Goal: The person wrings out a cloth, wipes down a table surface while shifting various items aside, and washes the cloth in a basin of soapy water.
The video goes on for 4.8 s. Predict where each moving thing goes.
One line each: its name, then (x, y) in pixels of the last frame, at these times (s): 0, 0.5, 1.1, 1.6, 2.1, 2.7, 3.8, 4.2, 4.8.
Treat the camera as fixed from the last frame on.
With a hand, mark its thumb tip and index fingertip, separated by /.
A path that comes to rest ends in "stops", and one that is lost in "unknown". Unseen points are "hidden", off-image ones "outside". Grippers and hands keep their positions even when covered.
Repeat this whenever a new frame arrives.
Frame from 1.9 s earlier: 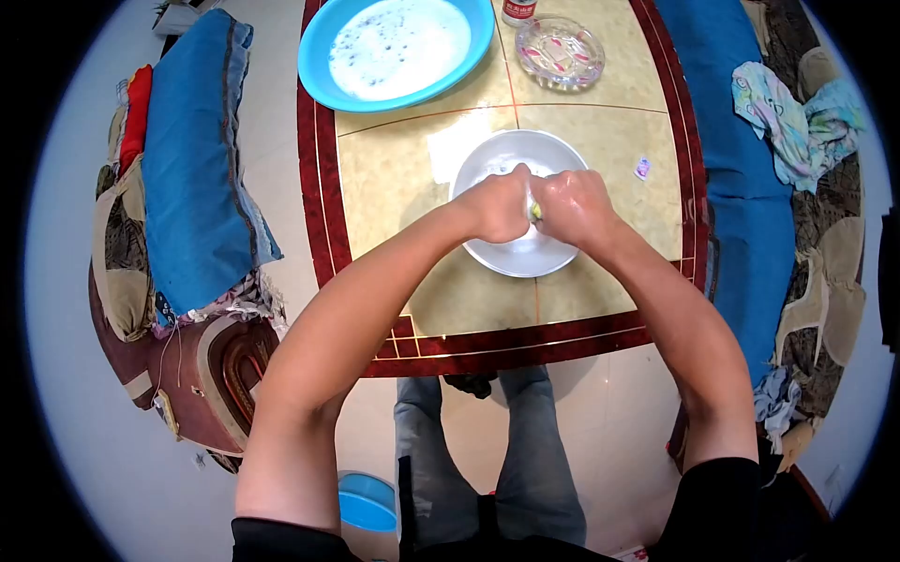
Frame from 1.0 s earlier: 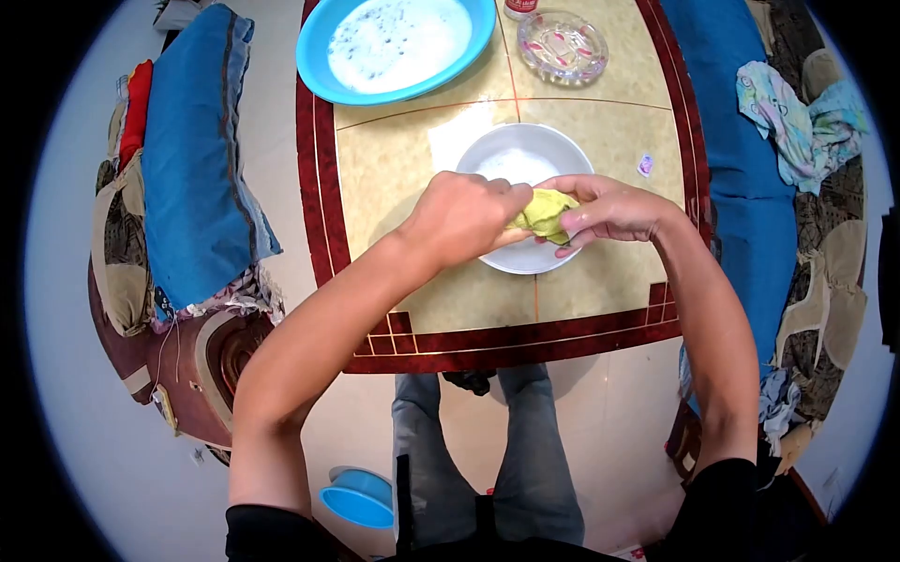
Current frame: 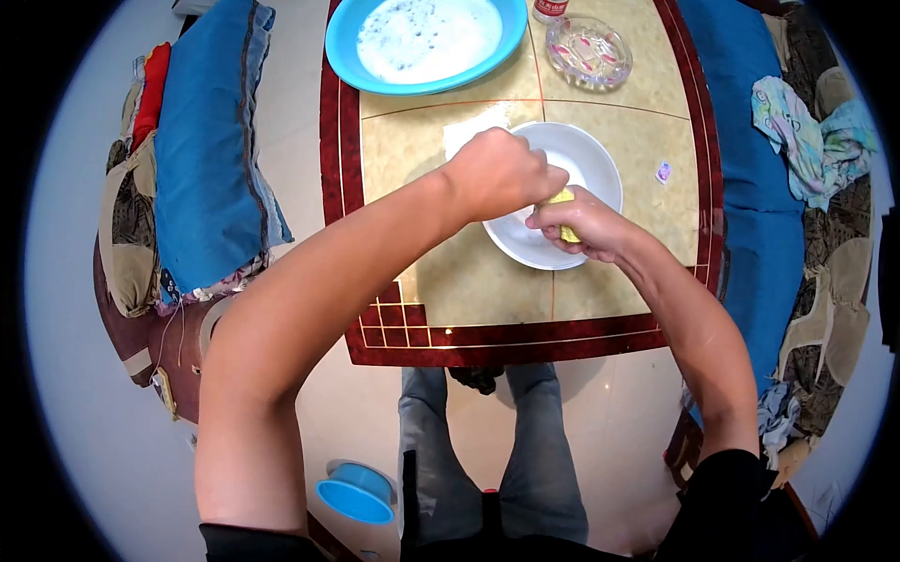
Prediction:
yellow and grey cloth: (562, 205) (556, 199) (570, 200) (545, 197) (523, 157) (619, 234) (530, 95) (518, 110) (456, 136)
left hand: (527, 184)/(529, 178) (524, 212)/(535, 200) (584, 238)/(581, 228) (521, 222)/(513, 181) (539, 198)/(510, 173) (557, 223)/(576, 183) (406, 274)/(388, 228) stops
right hand: (529, 221)/(537, 225) (560, 210)/(565, 198) (587, 193)/(584, 174) (539, 214)/(553, 169) (551, 167)/(549, 158) (628, 204)/(621, 190) (526, 91)/(531, 58) (516, 103)/(520, 81) (466, 136)/(461, 127)

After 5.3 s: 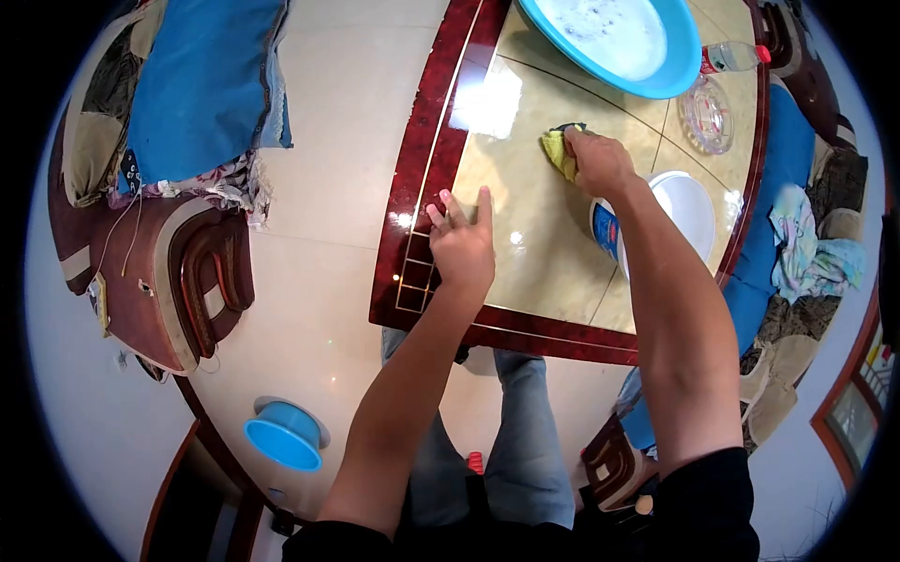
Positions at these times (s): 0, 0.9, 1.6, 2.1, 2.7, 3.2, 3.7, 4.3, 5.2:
yellow and grey cloth: (562, 150) (519, 223) (635, 336) (609, 322) (500, 205) (409, 279) (382, 279) (363, 496) outside
left hand: (482, 246)/(481, 189) (429, 297)/(435, 265) (465, 352)/(454, 321) (449, 351)/(448, 324) (338, 299)/(341, 287) (330, 319)/(334, 307) (322, 324)/(327, 315) (353, 501)/(351, 458) unknown
right hand: (580, 166)/(574, 148) (526, 253)/(527, 225) (620, 345)/(639, 337) (587, 325)/(611, 321) (479, 224)/(495, 206) (403, 303)/(414, 288) (377, 300)/(380, 291) (368, 497)/(384, 483) outside

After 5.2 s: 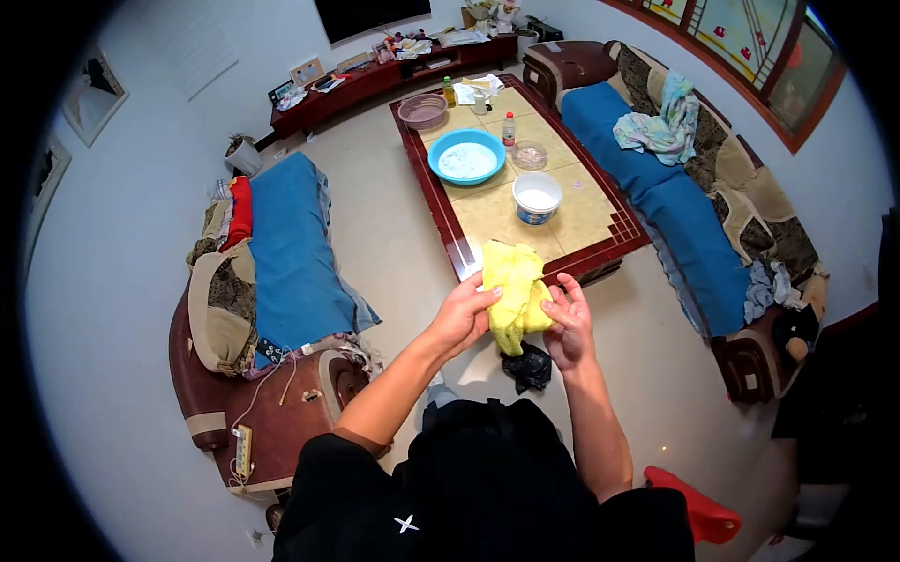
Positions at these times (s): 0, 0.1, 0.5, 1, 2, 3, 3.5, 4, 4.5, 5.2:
yellow and grey cloth: (515, 292) (481, 287) (380, 264) (335, 240) (349, 99) (346, 53) (353, 46) (376, 39) (379, 36) (366, 103)
left hand: (500, 287)/(513, 271) (457, 280)/(479, 264) (384, 286)/(359, 249) (316, 240)/(324, 231) (327, 105)/(332, 96) (341, 61)/(346, 59) (355, 22)/(367, 26) (380, 35)/(381, 35) (377, 25)/(387, 22) (401, 88)/(404, 93)
right hand: (543, 303)/(556, 276) (512, 289)/(519, 266) (365, 268)/(379, 257) (340, 228)/(351, 215) (330, 118)/(330, 118) (363, 58)/(348, 71) (368, 41)/(364, 45) (382, 34)/(378, 35) (384, 40)/(383, 39) (370, 101)/(371, 105)

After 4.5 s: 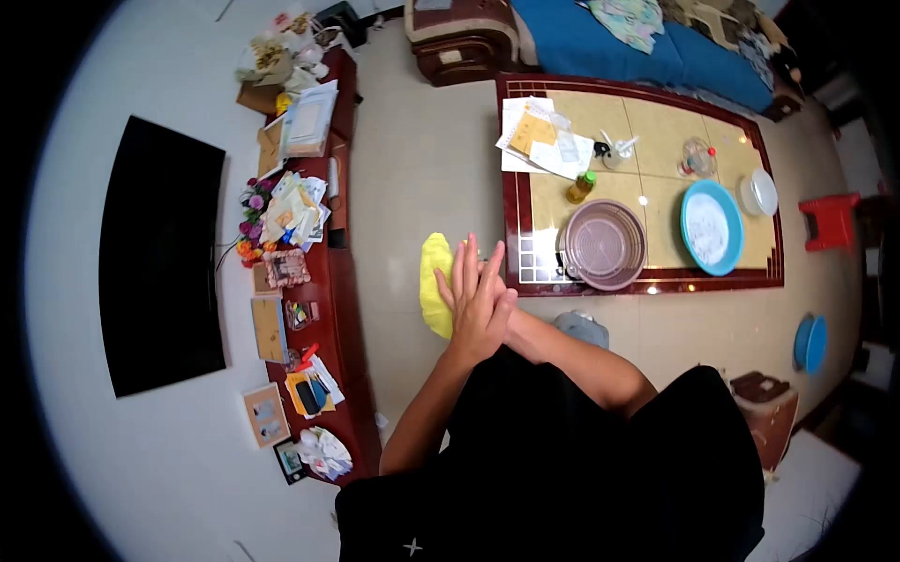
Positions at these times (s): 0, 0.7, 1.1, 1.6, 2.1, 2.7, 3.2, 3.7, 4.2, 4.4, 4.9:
yellow and grey cloth: (439, 285) (585, 349) (589, 357) (684, 284) (617, 276) (562, 262) (602, 258) (532, 255) (539, 248) (527, 210) (521, 195)
purple plastic colander: (605, 244) (605, 244) (620, 234) (642, 219) stops
left hand: (510, 290)/(498, 247) (562, 273)/(548, 268) (595, 245)/(588, 241) (583, 231)/(580, 232) (490, 270)/(491, 270) (504, 245)/(504, 246) (499, 269)/(500, 268) (501, 257)/(503, 256) (505, 263)/(506, 245) stops
right hand: (492, 275)/(468, 277) (587, 342)/(582, 340) (589, 351)/(588, 351) (668, 289)/(669, 290) (596, 269)/(612, 271) (541, 267)/(553, 244) (600, 247)/(620, 254) (522, 266)/(528, 244) (521, 253)/(543, 233) (508, 210)/(531, 192) (503, 199)/(525, 180)

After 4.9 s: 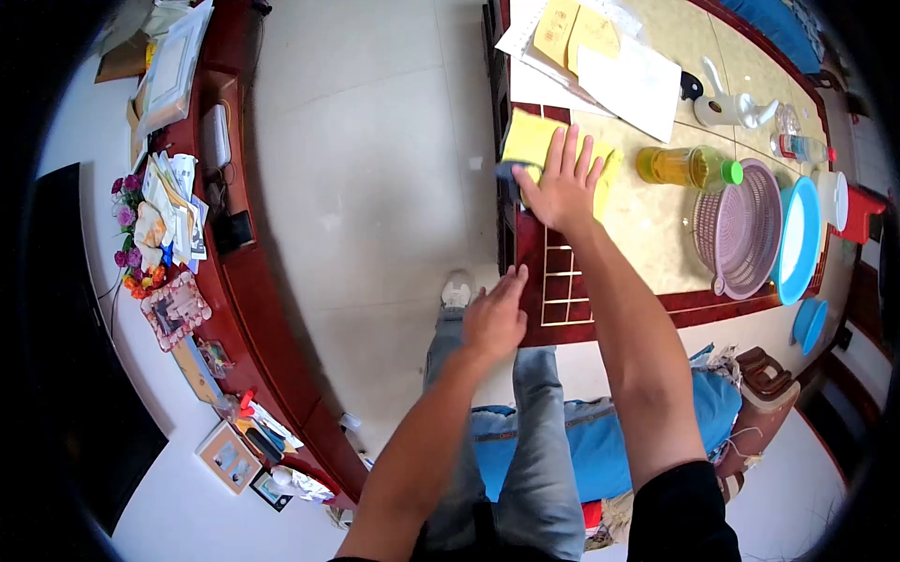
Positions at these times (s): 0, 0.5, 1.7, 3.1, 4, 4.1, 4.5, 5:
yellow and grey cloth: (557, 163) (554, 270) (568, 188) hidden hidden hidden (568, 193) hidden
stack of papers and envelopes: (591, 59) (591, 59) (591, 59) (596, 43) (609, 31) (606, 36) (607, 38) (611, 42)
left hand: (516, 312)/(514, 270) (463, 333)/(459, 309) (541, 54)/(483, 45) outside (568, 3)/outside (561, 10)/(560, 11) (567, 16)/(571, 19) (562, 15)/(571, 17)
right hand: (517, 169)/(564, 131) (508, 274)/(566, 246) (532, 148)/(588, 193) unknown

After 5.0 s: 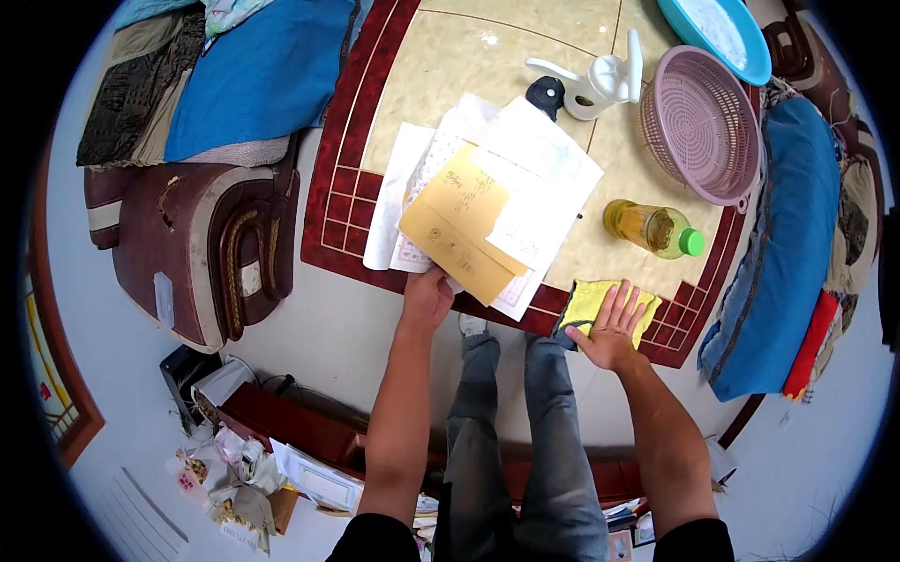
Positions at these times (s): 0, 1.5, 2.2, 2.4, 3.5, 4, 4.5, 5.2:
yellow and grey cloth: hidden (608, 319) (457, 247) (429, 235) (401, 224) (525, 300) (507, 298) (552, 208)
stack of papers and envelopes: (481, 208) (364, 196) (331, 180) (310, 178) (276, 207) (294, 206) stops
left hand: (445, 258)/(443, 238) (342, 288)/(365, 262) (276, 251)/(295, 237) (259, 252)/(279, 236) (239, 286)/(257, 268) (258, 288)/(281, 268) stops

